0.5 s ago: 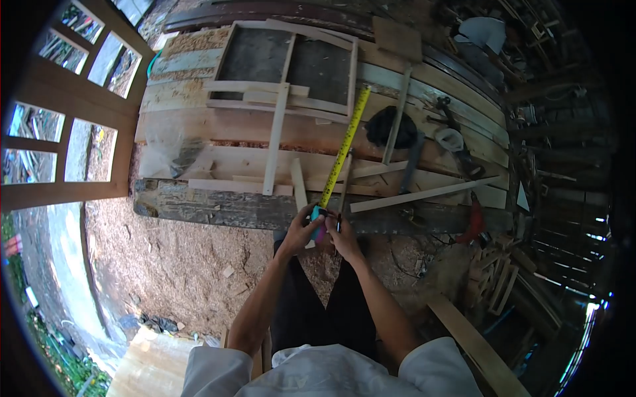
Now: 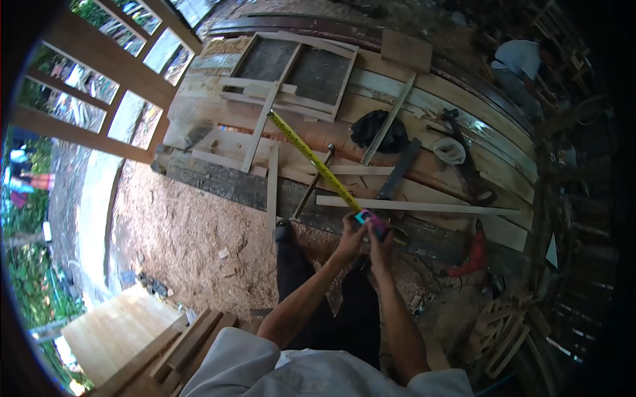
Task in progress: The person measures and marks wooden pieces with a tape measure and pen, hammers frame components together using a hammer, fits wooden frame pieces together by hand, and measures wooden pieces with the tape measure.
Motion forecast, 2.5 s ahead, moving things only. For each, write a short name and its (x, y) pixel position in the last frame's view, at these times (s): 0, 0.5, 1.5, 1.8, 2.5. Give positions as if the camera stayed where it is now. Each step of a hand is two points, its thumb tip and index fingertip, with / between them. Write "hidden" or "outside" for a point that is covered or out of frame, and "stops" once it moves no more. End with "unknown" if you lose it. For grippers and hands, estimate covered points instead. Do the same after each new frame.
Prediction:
pink and blue tape measure with yellow blade: (371, 221) (439, 199) (424, 200) (429, 202) (433, 202)
left hand: (366, 219)/(359, 212) (318, 216)/(320, 213) (313, 198)/(313, 199) (320, 198)/(317, 198) (415, 203)/(418, 192)
right hand: (372, 221)/(376, 222) (441, 196)/(447, 192) (426, 197)/(433, 194) (428, 200)/(438, 197) (430, 201)/(438, 198)

